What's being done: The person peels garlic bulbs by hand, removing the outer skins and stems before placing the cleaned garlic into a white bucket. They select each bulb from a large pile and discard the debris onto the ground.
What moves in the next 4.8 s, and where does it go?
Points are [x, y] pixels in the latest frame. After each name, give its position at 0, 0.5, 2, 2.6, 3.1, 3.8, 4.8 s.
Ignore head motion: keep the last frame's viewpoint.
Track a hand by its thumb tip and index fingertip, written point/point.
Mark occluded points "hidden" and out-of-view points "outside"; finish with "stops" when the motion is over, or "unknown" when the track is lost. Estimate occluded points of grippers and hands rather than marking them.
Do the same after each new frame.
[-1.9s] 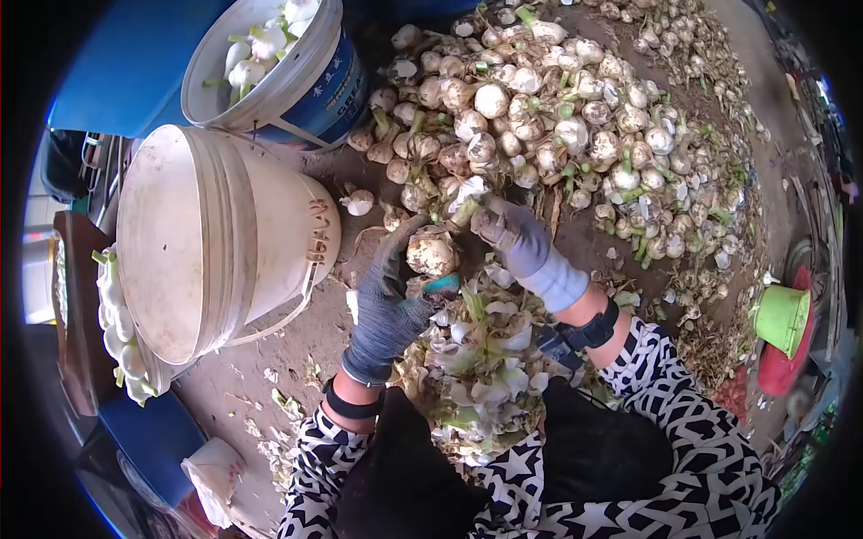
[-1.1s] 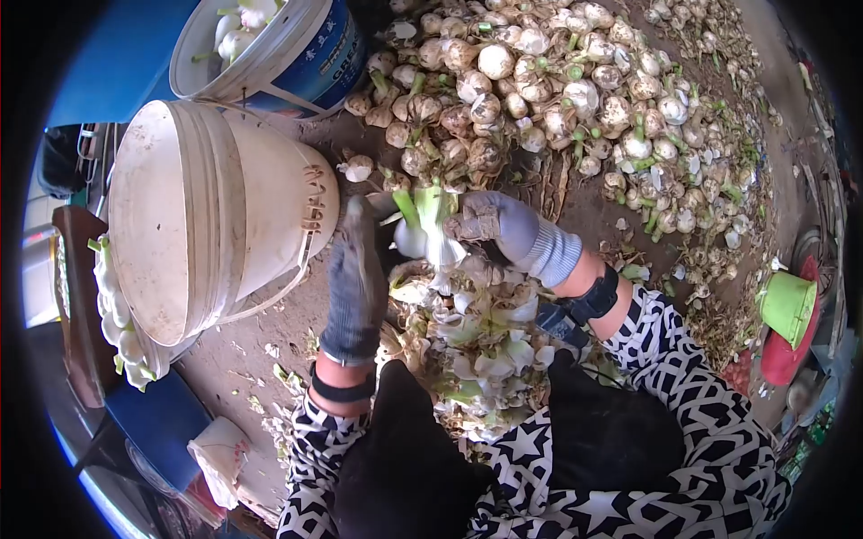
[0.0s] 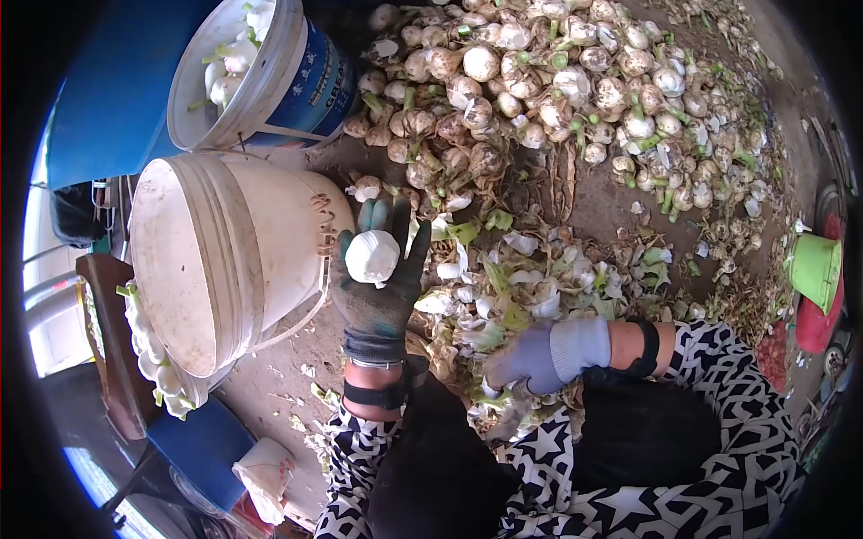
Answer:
garlic bulb with green stem: [372, 256] [179, 254] hidden hidden hidden hidden hidden
garlic bulb with green stem: hidden hidden [441, 261] [422, 246] [365, 215] hidden hidden
left hand: [337, 236]/[366, 204] [175, 261]/[107, 272] [427, 245]/[430, 233] [393, 230]/[410, 208] [319, 197]/[349, 172] [549, 283]/[542, 249] [470, 261]/[487, 243]
right hand: [503, 383]/[500, 377] [485, 133]/[498, 106] [470, 233]/[457, 231] [471, 282]/[466, 245] [504, 380]/[491, 368] [530, 275]/[492, 284] [594, 165]/[517, 202]

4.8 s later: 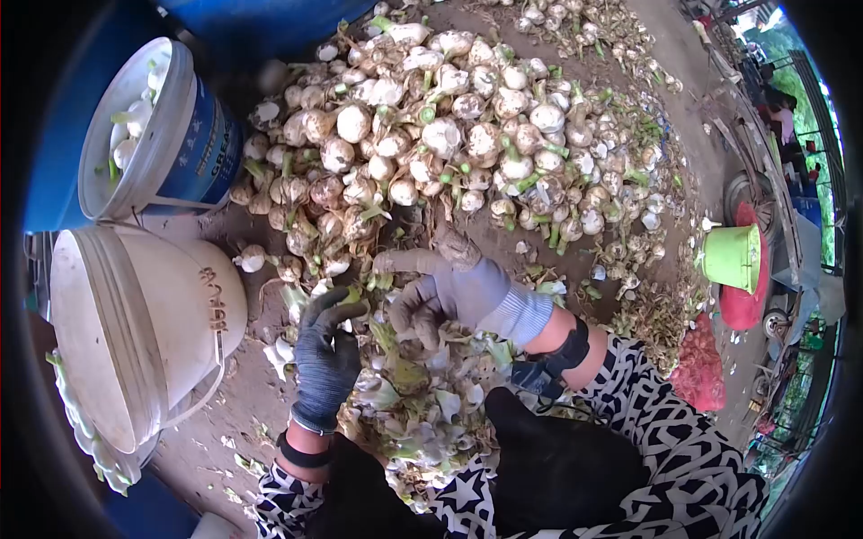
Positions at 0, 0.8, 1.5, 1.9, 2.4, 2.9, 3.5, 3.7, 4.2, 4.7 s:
garlic bulb with green stem: hidden hidden [338, 291] [339, 313] [341, 335] [320, 357] [65, 371] [72, 381] hidden hidden
garlic bulb with green stem: hidden hidden hidden hidden [361, 249] [361, 249] [361, 249] [356, 260] [335, 307] [343, 343]
left hand: [342, 330]/[356, 311] [394, 319]/[391, 305] [338, 330]/[307, 281] [372, 329]/[317, 281] [337, 321]/[330, 292] [281, 326]/[318, 319] unknown
right hand: [446, 223]/[378, 268] [385, 308]/[362, 331] [370, 251]/[362, 243] [353, 292]/[353, 287] [375, 318]/[358, 308] [417, 354]/[410, 354] [383, 349]/[386, 328] [359, 288]/[354, 264] [351, 292]/[342, 288] [376, 353]/[372, 353]

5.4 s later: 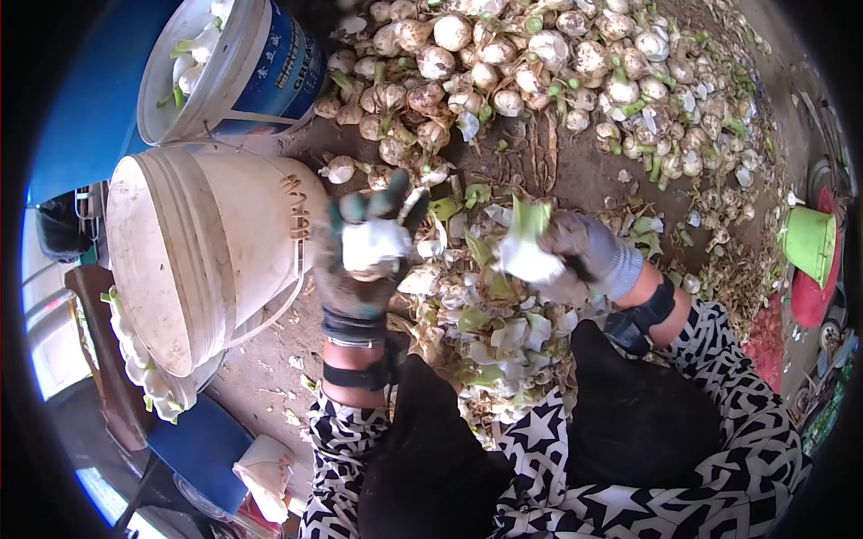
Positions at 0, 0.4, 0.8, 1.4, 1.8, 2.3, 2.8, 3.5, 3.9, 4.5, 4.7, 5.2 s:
garlic bulb with green stem: [374, 248] [402, 252] [369, 233] [125, 282] hidden hidden hidden hidden hidden hidden hidden hidden
garlic bulb with green stem: hidden hidden hidden hidden [411, 203] [420, 228] [422, 244] [395, 255] [373, 255] [377, 263] [370, 240] [104, 303]
left hand: [315, 218]/[358, 196] [373, 208]/[399, 196] [354, 226]/[368, 195] [120, 272]/[90, 261] [413, 230]/[391, 206] [446, 249]/[403, 192] [410, 232]/[401, 211] [368, 231]/[390, 210] [336, 221]/[370, 205] [349, 226]/[380, 208] [332, 221]/[370, 200] [117, 276]/[76, 286]
right hand: [543, 256]/[522, 272] [456, 256]/[431, 210] [484, 344]/[478, 338] [471, 212]/[460, 181] [420, 219]/[422, 186] [443, 208]/[439, 199] [453, 246]/[439, 246] [502, 300]/[490, 263] [487, 296]/[483, 290] [472, 279]/[463, 275] [524, 413]/[497, 417] [473, 192]/[456, 166]

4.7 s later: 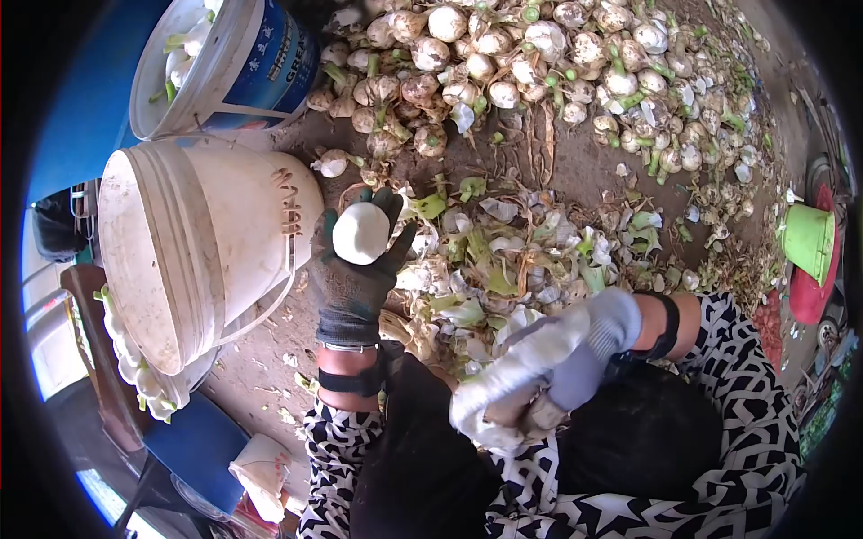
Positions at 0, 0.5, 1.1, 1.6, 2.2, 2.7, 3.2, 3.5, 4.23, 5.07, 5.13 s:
garlic bulb with green stem: [361, 233] [91, 299] hidden hidden hidden hidden hidden hidden hidden hidden hidden
garlic bulb with green stem: [430, 140] [430, 140] [408, 203] [419, 242] [427, 255] [410, 252] [374, 251] [408, 288] [378, 244] [180, 95] [131, 65]
left hand: [322, 214]/[361, 192] [103, 271]/[64, 283] [432, 226]/[373, 177] [400, 219]/[404, 194] [408, 218]/[433, 195] [363, 211]/[411, 176] [320, 214]/[365, 169] [378, 260]/[415, 222] [346, 211]/[384, 165] [137, 126]/[194, 65] [120, 128]/[178, 62]
right hand: [521, 413]/[492, 418] [468, 184]/[450, 158] [414, 179]/[408, 178] [447, 254]/[446, 265] [493, 261]/[492, 271] [464, 265]/[456, 257] [478, 284]/[462, 281] [442, 272]/[439, 272] [427, 268]/[432, 239] [445, 204]/[429, 187] [419, 170]/[411, 149]

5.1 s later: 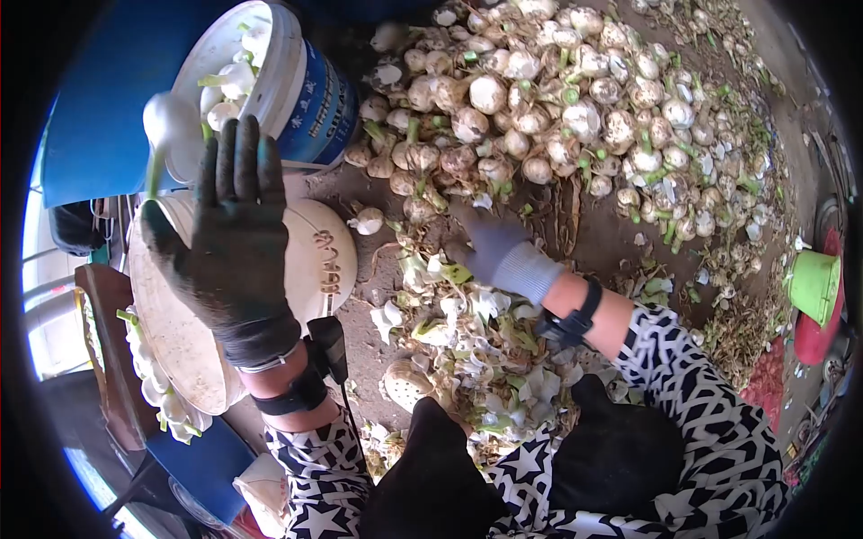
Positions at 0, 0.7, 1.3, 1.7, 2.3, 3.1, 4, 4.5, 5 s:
small garlic bulb with green stem: [421, 208] [448, 239] [460, 257] [449, 276] [394, 243] hidden hidden hidden hidden
garlic bulb with green stem: hidden hidden hidden [458, 236] [458, 236] hidden [464, 290] [443, 307] [424, 316]
left hand: [169, 205]/[227, 136] [470, 263]/[434, 225] [459, 265]/[461, 240] [455, 263]/[465, 249] [374, 232]/[406, 211] [355, 249]/[359, 227] [489, 312]/[452, 265] [459, 289]/[448, 268] [393, 294]/[421, 286]
right hand: [457, 247]/[450, 225] [462, 235]/[468, 232] [505, 259]/[500, 270] [522, 262]/[520, 277] [503, 373]/[502, 360] [464, 245]/[429, 227] [473, 271]/[482, 265] [496, 301]/[484, 299] [528, 307]/[500, 298]

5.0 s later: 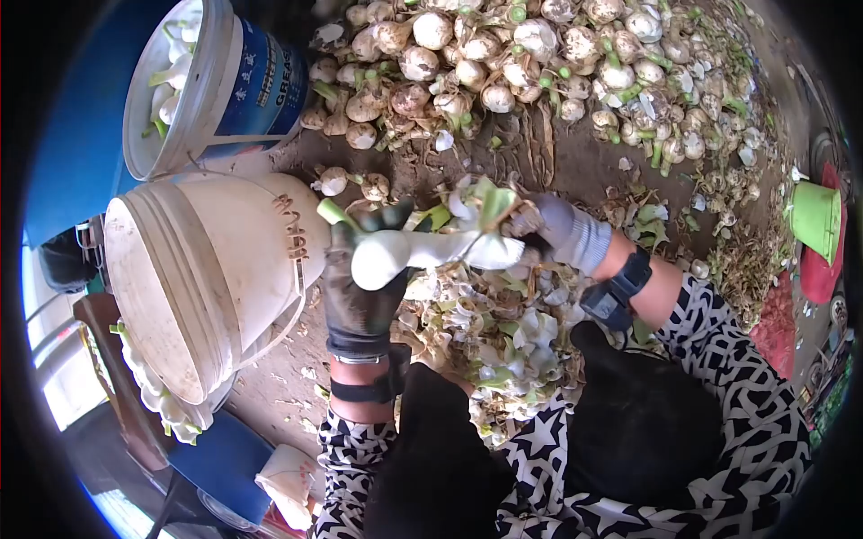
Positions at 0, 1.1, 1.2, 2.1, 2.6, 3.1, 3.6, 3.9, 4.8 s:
garlic bulb with green stem: [379, 259] [288, 231] [153, 290] hidden hidden hidden hidden hidden hidden
garlic bulb with long green stem: hidden hidden hidden hidden hidden [458, 216] [448, 224] [452, 233] [405, 232]
left hand: [338, 237]/[368, 224] [237, 252]/[248, 213] [142, 327]/[127, 285] [460, 232]/[435, 188] [469, 273]/[471, 261] [484, 237]/[439, 183] [431, 232]/[448, 196] [438, 227]/[439, 205] [368, 205]/[412, 174]
right hand: [501, 237]/[468, 232] [484, 283]/[479, 271] [495, 252]/[500, 244] [512, 217]/[508, 214] [528, 184]/[499, 172] [484, 211]/[470, 193] [480, 208]/[477, 207] [478, 234]/[470, 231] [464, 264]/[471, 246]

